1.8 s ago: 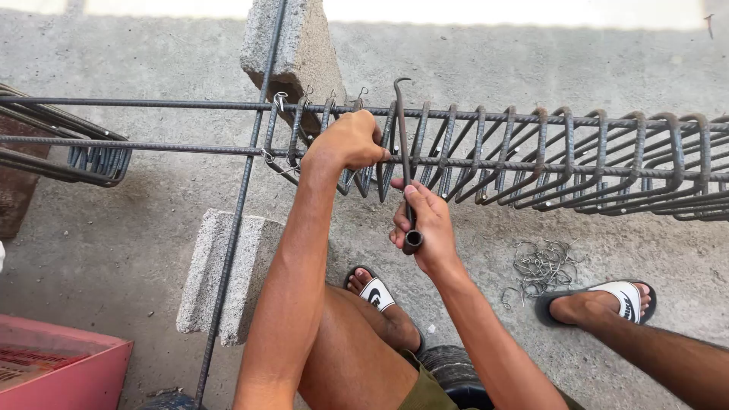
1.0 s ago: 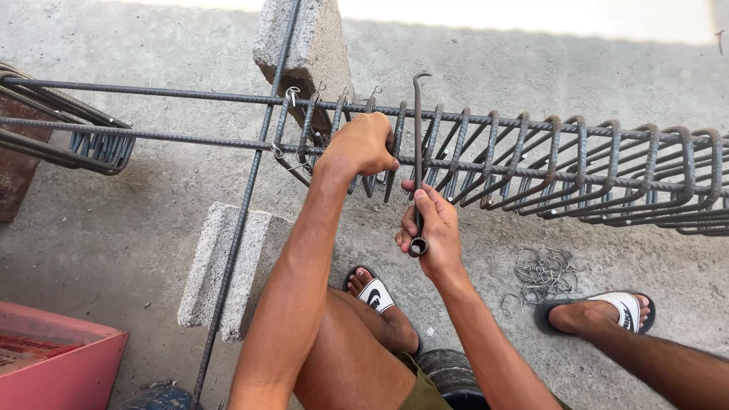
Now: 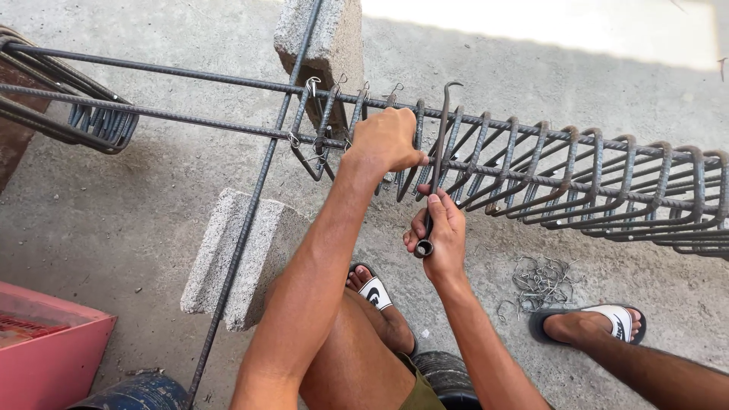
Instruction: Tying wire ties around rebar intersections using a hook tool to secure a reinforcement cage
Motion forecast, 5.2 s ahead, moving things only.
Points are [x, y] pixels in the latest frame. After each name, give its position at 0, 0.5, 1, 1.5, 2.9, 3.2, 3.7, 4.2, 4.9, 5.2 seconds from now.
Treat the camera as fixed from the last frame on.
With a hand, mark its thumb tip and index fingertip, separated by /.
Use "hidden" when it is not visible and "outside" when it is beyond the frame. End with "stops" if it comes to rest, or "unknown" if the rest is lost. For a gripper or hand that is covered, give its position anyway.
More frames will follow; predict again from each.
metal T-handle hook tool: [439, 165] [437, 165] [437, 161] [437, 160] [410, 160] [407, 160] [408, 163] [575, 252] [664, 174] [675, 167]
left hand: [425, 161]/[405, 150] [420, 155]/[405, 146] [421, 146]/[405, 144] [413, 129]/[405, 145] [373, 73]/[369, 78] [373, 77]/[369, 80] [373, 77]/[369, 82] [393, 83]/[378, 103] [481, 277]/[487, 262] [478, 282]/[481, 274]
right hand: [435, 199]/[420, 188] [435, 199]/[421, 188] [437, 194]/[422, 183] [436, 199]/[421, 186] [407, 199]/[396, 192] [406, 201]/[394, 194] [407, 203]/[395, 195] [571, 304]/[549, 286] [674, 207]/[668, 181] [682, 200]/[674, 180]

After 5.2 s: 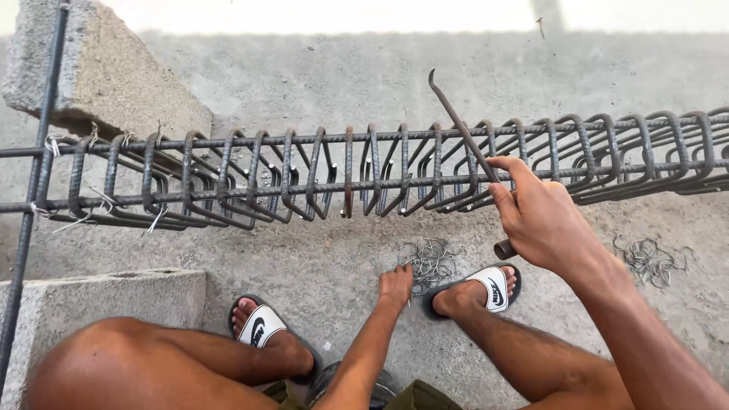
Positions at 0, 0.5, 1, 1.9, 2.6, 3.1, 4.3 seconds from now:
metal T-handle hook tool: [478, 156] [497, 156] [491, 153] [482, 167] [477, 154] stops
piece of tie wire: hidden [417, 288] [418, 276] [428, 221] [415, 166] [396, 195] [384, 209]
left hand: [403, 277]/[404, 268] [422, 300]/[409, 281] [420, 285]/[410, 276] [449, 253]/[437, 221] [419, 212]/[406, 188] [381, 191]/[384, 224] [379, 189]/[393, 200]
right hand: [495, 185]/[492, 163] [502, 183]/[498, 164] [490, 192]/[491, 152] [481, 194]/[485, 225] [423, 186]/[413, 203] [390, 223]/[389, 230] [389, 227]/[390, 224]

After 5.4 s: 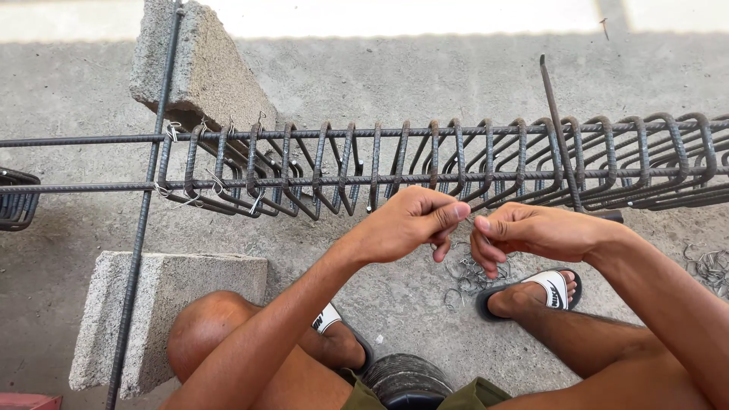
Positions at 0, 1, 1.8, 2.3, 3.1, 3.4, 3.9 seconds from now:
piece of tie wire: [470, 218] [453, 203] [456, 193] [462, 205] [453, 229] [442, 260] [445, 240]
left hand: [465, 214]/[441, 240] [448, 188]/[437, 228] [454, 175]/[446, 215] [458, 198]/[451, 229] [447, 226]/[429, 247] [436, 262]/[417, 271] [432, 231]/[423, 265]
right hand: [481, 217]/[510, 261] [462, 208]/[468, 224] [463, 199]/[468, 204] [469, 212]/[477, 215] [480, 232]/[475, 235] [483, 263]/[462, 261] [446, 247]/[460, 249]

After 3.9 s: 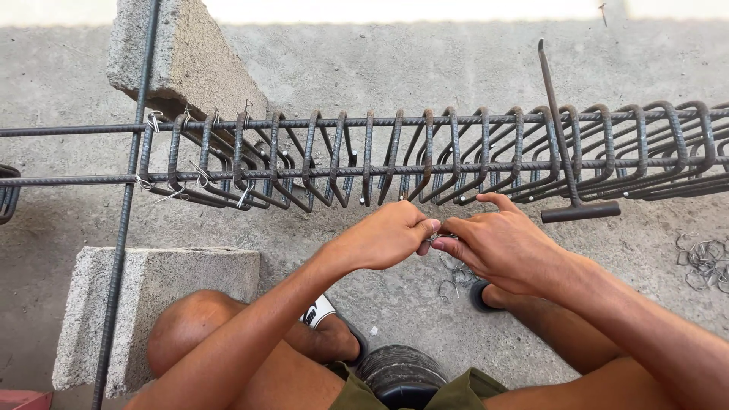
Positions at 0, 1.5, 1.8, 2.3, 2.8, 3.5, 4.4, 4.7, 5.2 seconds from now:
piece of tie wire: [442, 235] [439, 214] [442, 213] [447, 206] [445, 201] [438, 205] [436, 193] [430, 184] [433, 164]
left hand: [428, 226]/[420, 260] [430, 208]/[424, 240] [434, 205]/[432, 242] [459, 216]/[437, 224] [456, 210]/[440, 219] [430, 182]/[431, 161] [428, 177]/[423, 169] [415, 169]/[411, 170] [417, 163]/[422, 139]
right hand: [443, 242]/[456, 244] [445, 211]/[463, 238] [444, 218]/[466, 240] [450, 210]/[475, 237] [453, 205]/[478, 233] [450, 226]/[463, 238] [446, 194]/[464, 214] [437, 179]/[466, 202] [461, 186]/[458, 186]

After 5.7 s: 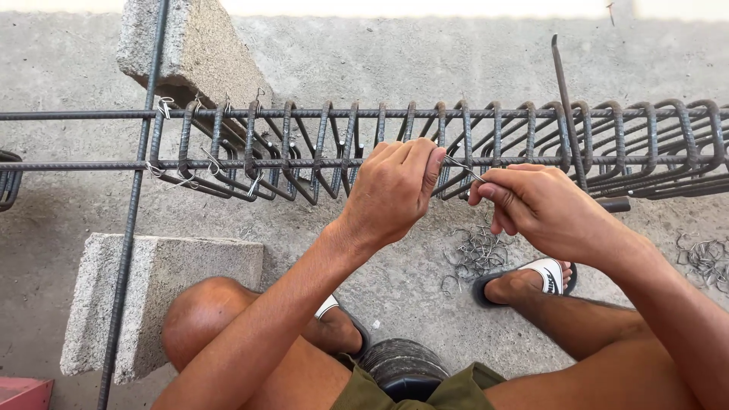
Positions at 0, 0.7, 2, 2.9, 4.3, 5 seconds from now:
piece of tie wire: [460, 166] [472, 202] [445, 170] [455, 162] [484, 160] [485, 170]
left hand: [441, 153]/[432, 162] [450, 188]/[438, 221] [434, 157]/[422, 189] [429, 162]/[426, 175] [474, 152]/[461, 178] [474, 171]/[456, 196]
right hand: [484, 192]/[479, 209] [503, 213]/[499, 241] [458, 179]/[469, 200] [483, 162]/[505, 184] [504, 169]/[515, 186] [503, 185]/[506, 196]

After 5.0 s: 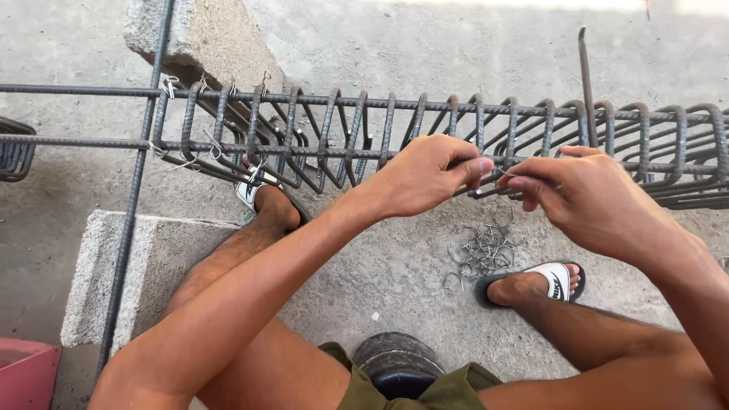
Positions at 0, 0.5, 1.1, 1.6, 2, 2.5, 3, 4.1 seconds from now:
piece of tie wire: [499, 169] [508, 169] [511, 173] [508, 177] [528, 156] [527, 109] [492, 73] [427, 93]
left hand: [487, 169]/[468, 194] [501, 152]/[505, 164] [500, 149]/[511, 174] [506, 163]/[513, 182] [521, 149]/[529, 168] [500, 88]/[515, 104] [453, 30]/[475, 43] [405, 45]/[415, 103]
right hand: [517, 185]/[520, 197] [520, 188]/[517, 195] [544, 194]/[517, 198] [559, 190]/[521, 200] [538, 161]/[529, 184] [551, 122]/[548, 109] [557, 93]/[553, 91] [481, 95]/[479, 102]

